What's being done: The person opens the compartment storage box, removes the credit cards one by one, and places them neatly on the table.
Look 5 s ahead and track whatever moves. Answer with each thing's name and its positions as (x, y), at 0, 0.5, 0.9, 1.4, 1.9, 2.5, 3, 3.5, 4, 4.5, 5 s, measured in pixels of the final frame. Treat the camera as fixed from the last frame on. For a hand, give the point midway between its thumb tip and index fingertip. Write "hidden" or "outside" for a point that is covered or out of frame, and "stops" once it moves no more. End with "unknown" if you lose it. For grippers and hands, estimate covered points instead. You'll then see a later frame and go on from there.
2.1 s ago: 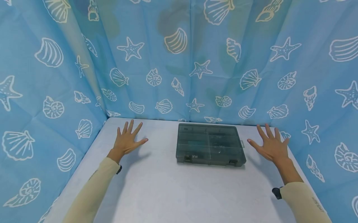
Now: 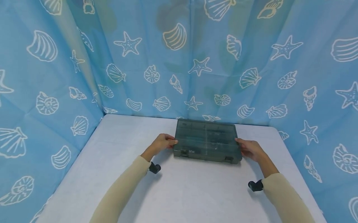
left hand: (179, 139) (180, 158) (191, 159) (192, 154) (189, 153) (190, 154) (191, 156) (198, 159) (230, 159) (232, 162) (229, 148)

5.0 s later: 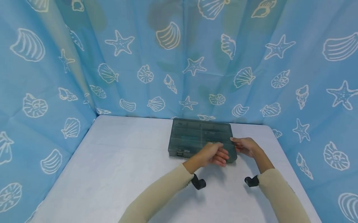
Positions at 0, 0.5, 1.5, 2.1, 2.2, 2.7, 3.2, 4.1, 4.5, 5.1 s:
left hand: (224, 148) (175, 128) (172, 136) (172, 114) (172, 110) (175, 101) (175, 102) (183, 123) (186, 127) (186, 127)
right hand: (232, 139) (234, 139) (234, 139) (246, 116) (246, 113) (242, 105) (240, 106) (235, 136) stops

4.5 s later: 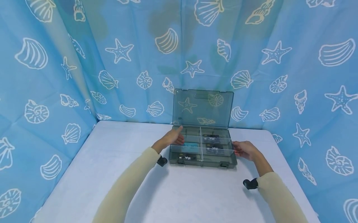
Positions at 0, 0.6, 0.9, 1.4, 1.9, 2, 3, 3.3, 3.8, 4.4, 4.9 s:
teal credit card: (191, 147) (191, 147) (191, 147) (193, 145) (193, 143) (193, 142) (160, 136) (159, 138) stops
left hand: (186, 131) (185, 132) (184, 131) (189, 137) (190, 138) (190, 138) (156, 132) (155, 135) stops

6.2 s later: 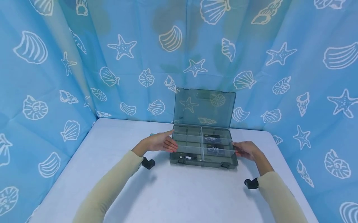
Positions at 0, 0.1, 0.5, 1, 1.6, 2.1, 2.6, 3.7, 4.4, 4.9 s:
black VIP card: (188, 157) (188, 157) (188, 157) (192, 158) (193, 156) (195, 154) (194, 154) (158, 142) (156, 148) (156, 148)
left hand: (178, 137) (181, 139) (186, 142) (185, 141) (187, 141) (192, 145) (192, 149) (153, 138) (152, 142) (152, 143)

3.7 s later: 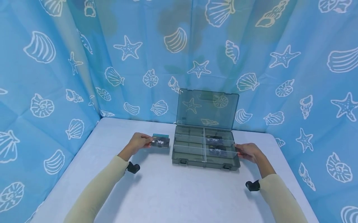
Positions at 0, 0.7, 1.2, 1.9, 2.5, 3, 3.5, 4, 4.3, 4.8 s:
left hand: (156, 138) (154, 142) (154, 143) (155, 142) (153, 141) (155, 141) (192, 130) (208, 131) (212, 131) (214, 129)

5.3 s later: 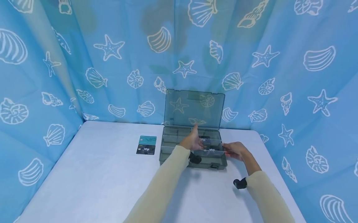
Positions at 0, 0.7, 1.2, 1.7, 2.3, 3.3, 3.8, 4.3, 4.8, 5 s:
black VIP card: (210, 151) (210, 150) (213, 147) (213, 147) (206, 140) (152, 149) (145, 159) stops
left hand: (200, 130) (199, 129) (203, 133) (211, 141) (201, 136) (146, 145) (140, 154) stops

